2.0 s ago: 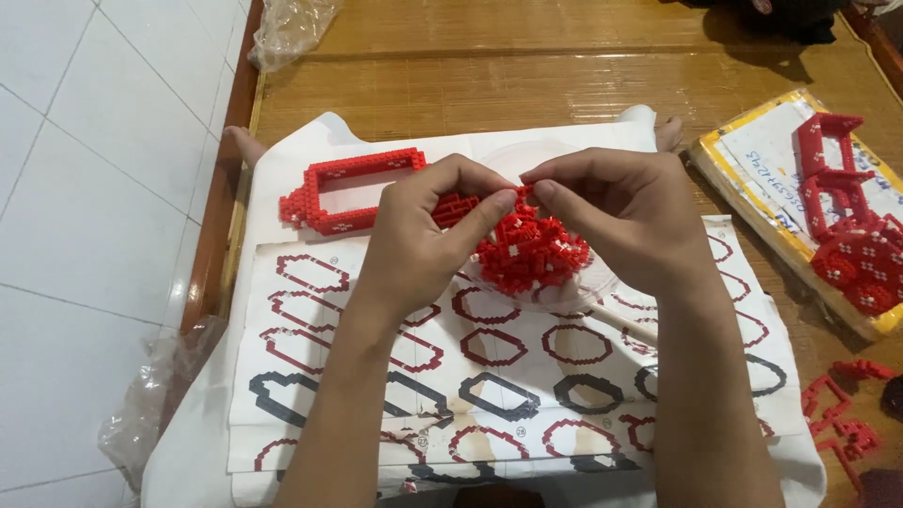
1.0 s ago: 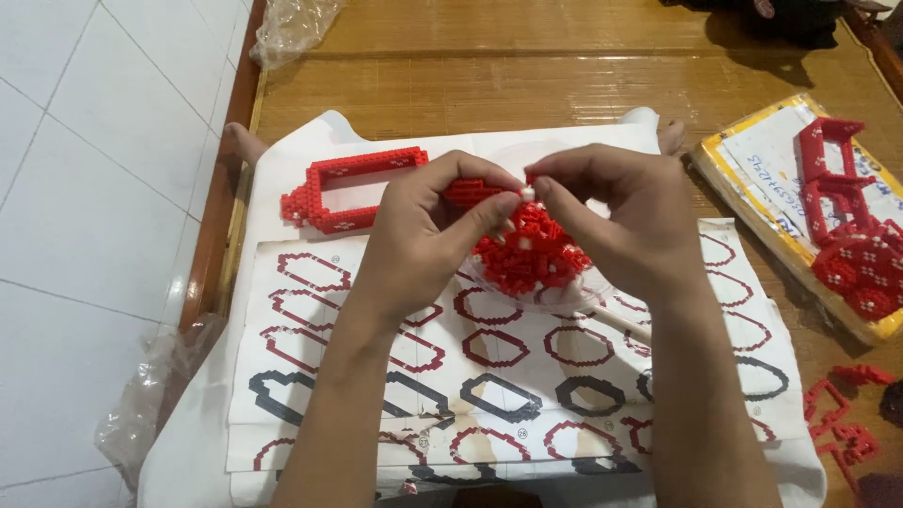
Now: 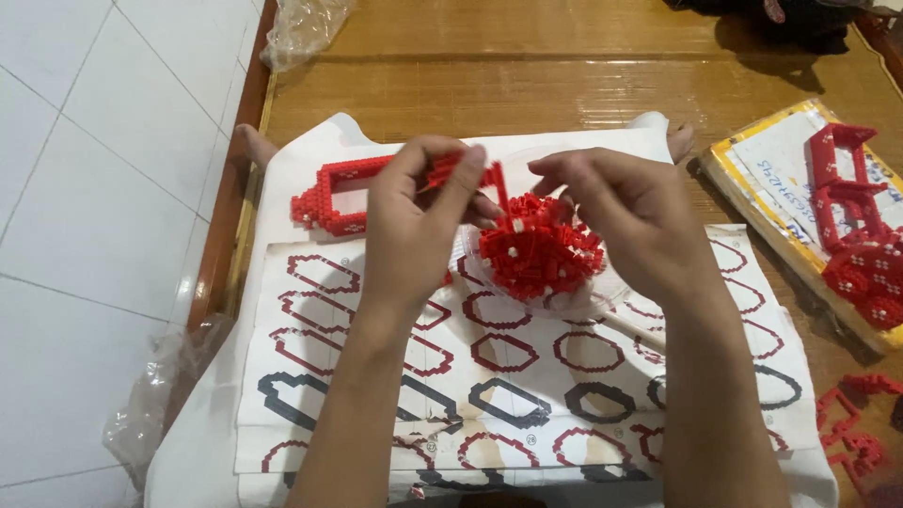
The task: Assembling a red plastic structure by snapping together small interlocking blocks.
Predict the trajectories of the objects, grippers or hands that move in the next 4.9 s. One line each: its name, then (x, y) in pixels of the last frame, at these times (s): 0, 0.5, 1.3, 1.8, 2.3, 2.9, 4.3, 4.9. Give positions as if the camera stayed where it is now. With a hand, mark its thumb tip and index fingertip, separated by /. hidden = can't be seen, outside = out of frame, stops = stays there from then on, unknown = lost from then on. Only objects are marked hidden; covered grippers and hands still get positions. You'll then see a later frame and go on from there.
red interlocking block assembly: (477, 178) (473, 145) (466, 143) (474, 148) (476, 151) (477, 152) (461, 174) (507, 191)
left hand: (483, 155)/(479, 167) (515, 189)/(506, 176) (511, 175)/(513, 179) (513, 182)/(515, 188) (518, 193)/(518, 187) (511, 180)/(519, 180) (515, 189)/(507, 182) (503, 177)/(508, 175)
right hand: (560, 176)/(534, 170) (542, 192)/(524, 175) (546, 187)/(529, 177) (542, 187)/(539, 185) (535, 194)/(533, 178) (535, 190)/(530, 184) (528, 202)/(526, 189) (541, 183)/(536, 182)

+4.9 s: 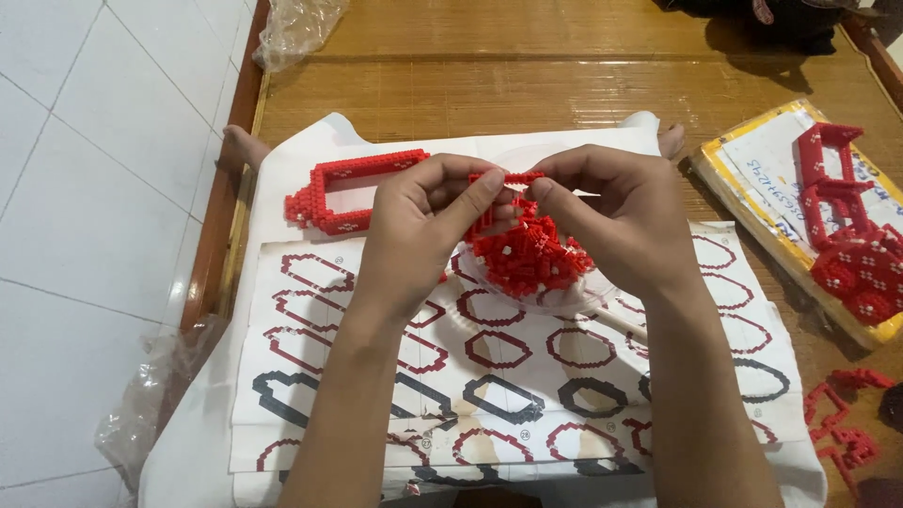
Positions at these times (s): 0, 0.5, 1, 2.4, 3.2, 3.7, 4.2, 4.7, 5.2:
red interlocking block assembly: (501, 190) (517, 193) (511, 189) (506, 183) (498, 187) (502, 181) (515, 191) stops
left hand: (497, 177)/(502, 174) (516, 192)/(523, 183) (509, 185)/(516, 172) (513, 190)/(513, 171) (502, 191)/(505, 174) (506, 182)/(507, 167) (498, 170)/(515, 186) (509, 193)/(519, 173) (523, 199)/(519, 182)
right hand: (535, 182)/(530, 181) (534, 180)/(533, 173) (531, 187)/(526, 177) (548, 184)/(524, 165) (523, 193)/(515, 179) (528, 189)/(520, 174) (522, 196)/(521, 177) (527, 195)/(536, 167) (528, 190)/(540, 172)

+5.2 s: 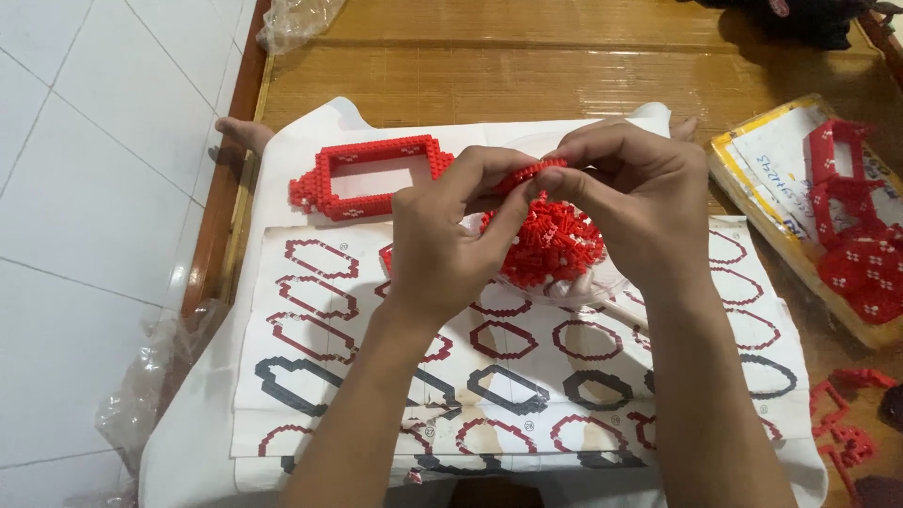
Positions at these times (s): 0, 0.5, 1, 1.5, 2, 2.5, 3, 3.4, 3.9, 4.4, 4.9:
red interlocking block assembly: (528, 174) (523, 166) (486, 141) (522, 165) (522, 175) (521, 169) (537, 169) (537, 158) (540, 162) (543, 155) (539, 180)
left hand: (536, 187)/(533, 169) (532, 172)/(529, 158) (498, 153)/(498, 141) (525, 182)/(523, 136) (522, 182)/(530, 159) (508, 174)/(520, 150) (520, 161)/(528, 169) (528, 177)/(533, 157) (540, 178)/(535, 171) (541, 176)/(538, 166) (537, 194)/(534, 194)
right hand: (540, 179)/(553, 160) (541, 163)/(549, 137) (549, 202)/(556, 177) (553, 179)/(548, 150) (544, 178)/(538, 166) (542, 166)/(538, 156) (532, 178)/(536, 157) (539, 175)/(552, 141) (544, 172)/(555, 156) (546, 170)/(558, 146) (530, 192)/(552, 170)

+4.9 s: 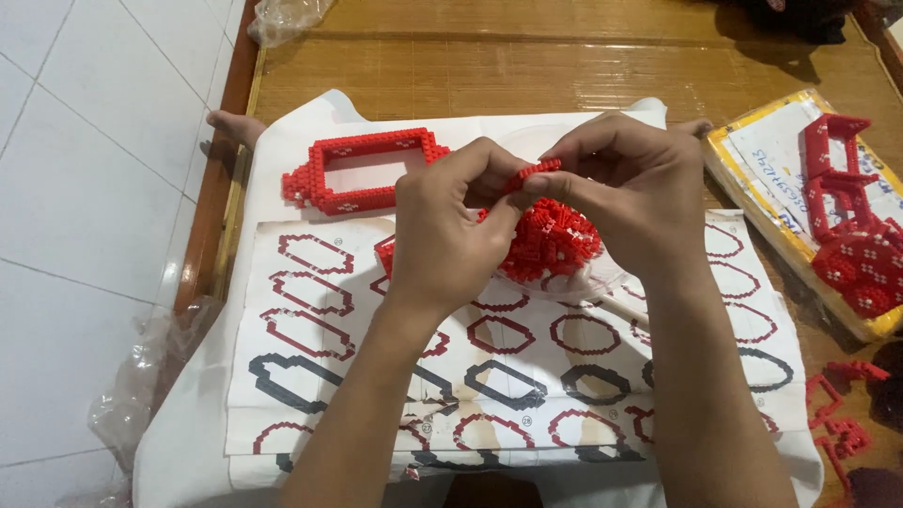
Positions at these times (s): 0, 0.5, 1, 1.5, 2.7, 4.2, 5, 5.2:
red interlocking block assembly: (536, 172) (503, 143) (523, 161) (525, 162) (527, 160) (537, 149) (510, 186) (516, 187)
left hand: (534, 186)/(531, 187) (520, 153)/(509, 161) (528, 171)/(518, 140) (519, 158)/(530, 140) (518, 159)/(528, 138) (523, 162)/(538, 135) (507, 147)/(510, 159) (513, 146)/(532, 179)
right hand: (527, 185)/(549, 162) (541, 161)/(551, 138) (545, 157)/(539, 144) (543, 169)/(537, 156) (542, 173)/(532, 145) (535, 167)/(543, 141) (516, 204)/(511, 161) (520, 187)/(524, 168)

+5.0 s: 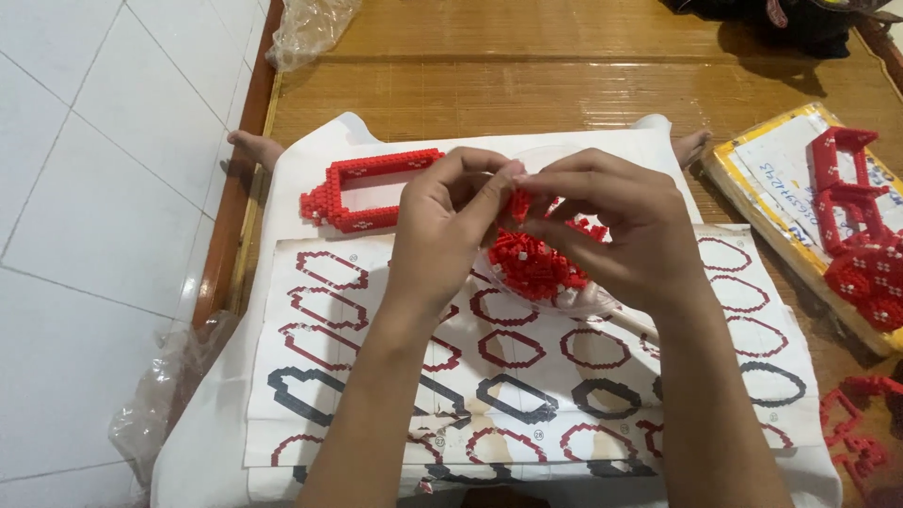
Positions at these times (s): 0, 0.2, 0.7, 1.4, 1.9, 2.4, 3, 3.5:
red interlocking block assembly: (518, 205) (524, 206) (549, 183) (549, 182) (539, 171) (535, 179) (546, 168) (551, 176)
left hand: (514, 169)/(517, 179) (520, 167)/(539, 198) (552, 197)/(547, 189) (549, 189)/(544, 189) (520, 158)/(511, 170) (518, 159)/(522, 185) (525, 171)/(542, 184) (545, 184)/(532, 168)
right hand: (524, 222)/(519, 182) (527, 205)/(531, 187) (546, 194)/(560, 173) (546, 181)/(553, 181) (542, 172)/(542, 159) (545, 182)/(547, 169) (539, 202)/(553, 164) (548, 181)/(547, 161)

